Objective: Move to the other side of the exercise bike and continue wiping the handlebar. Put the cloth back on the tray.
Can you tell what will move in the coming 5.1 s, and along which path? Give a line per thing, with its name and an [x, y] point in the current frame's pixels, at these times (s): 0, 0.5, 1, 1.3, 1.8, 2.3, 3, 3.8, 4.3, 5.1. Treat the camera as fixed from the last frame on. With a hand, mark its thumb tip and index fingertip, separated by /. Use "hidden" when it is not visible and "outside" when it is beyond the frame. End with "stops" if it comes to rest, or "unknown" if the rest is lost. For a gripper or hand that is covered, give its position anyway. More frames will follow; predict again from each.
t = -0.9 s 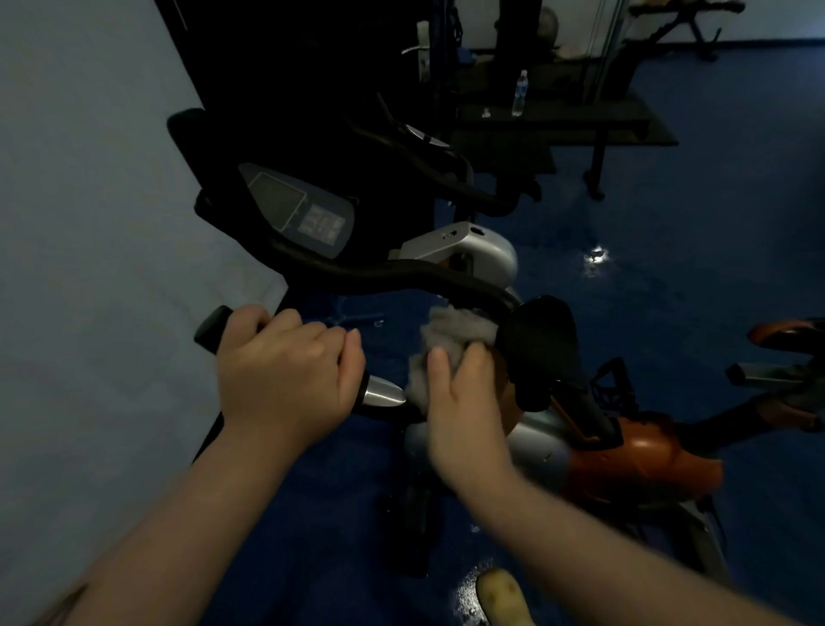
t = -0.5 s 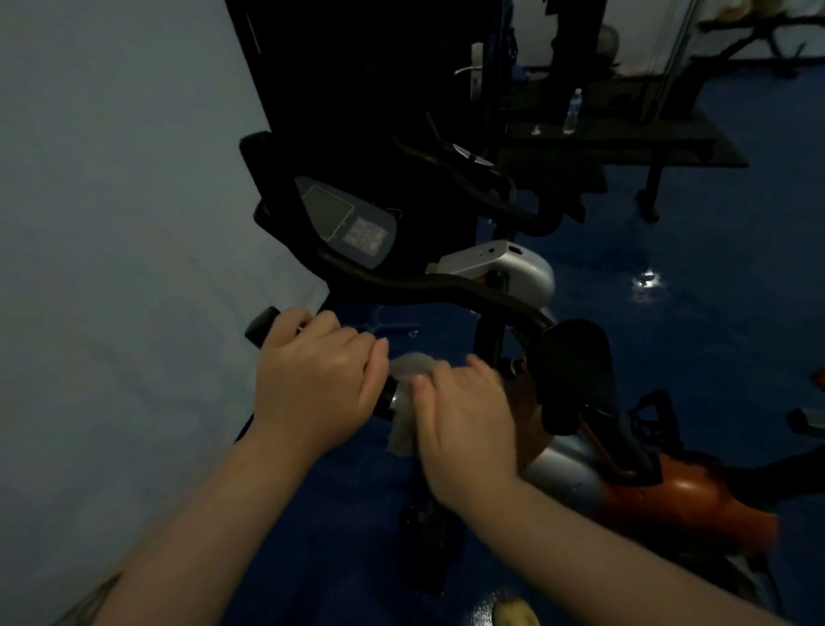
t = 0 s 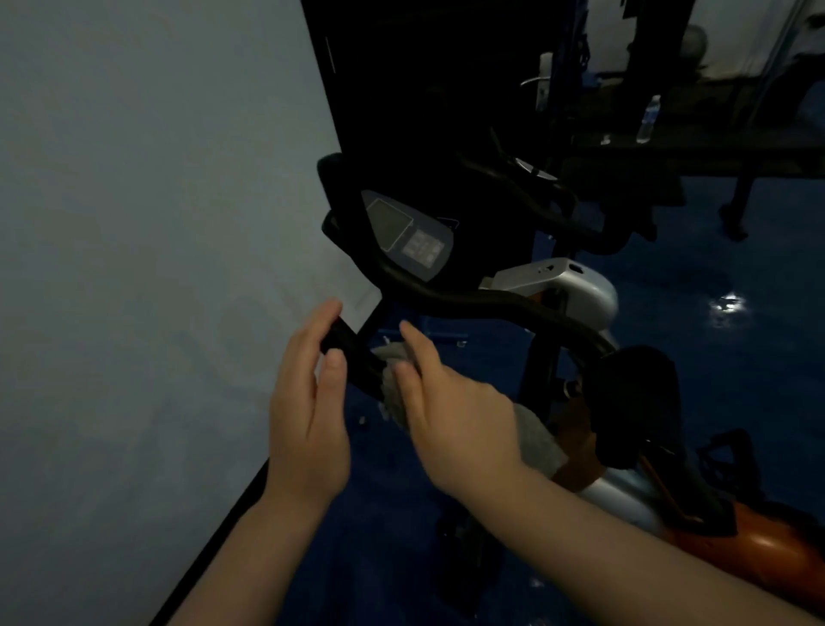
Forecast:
gray cloth: [458, 407] [387, 369] [420, 384] [461, 417] outside outside outside hidden outside outside
left hand: [332, 351]/[334, 304] [308, 362]/[315, 307] [341, 379]/[319, 312] [431, 463]/[407, 384] outside/[598, 543] outside outside outside outside outside
right hand: [396, 369]/[398, 330] [318, 334]/[314, 308] [395, 415]/[415, 360] [475, 447]/[472, 393] outside/[697, 625] outside unknown

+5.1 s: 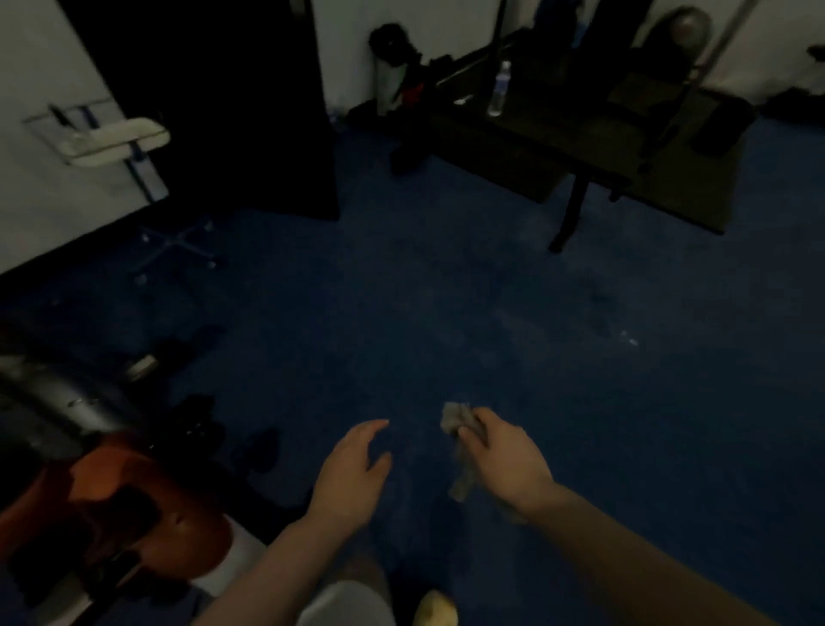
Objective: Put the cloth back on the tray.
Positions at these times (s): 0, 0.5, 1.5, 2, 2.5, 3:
gray cloth: [462, 439] [398, 313] [277, 187] [195, 138] [170, 100] [151, 92]
left hand: [386, 453]/[388, 421] [349, 341]/[345, 319] [243, 213]/[229, 204] [155, 162]/[147, 155] [130, 106]/[122, 100] [111, 105]/[103, 104]
right hand: [461, 425]/[462, 416] [396, 301]/[393, 302] [271, 178]/[267, 181] [190, 130]/[184, 131] [164, 93]/[159, 94] [142, 86]/[139, 88]

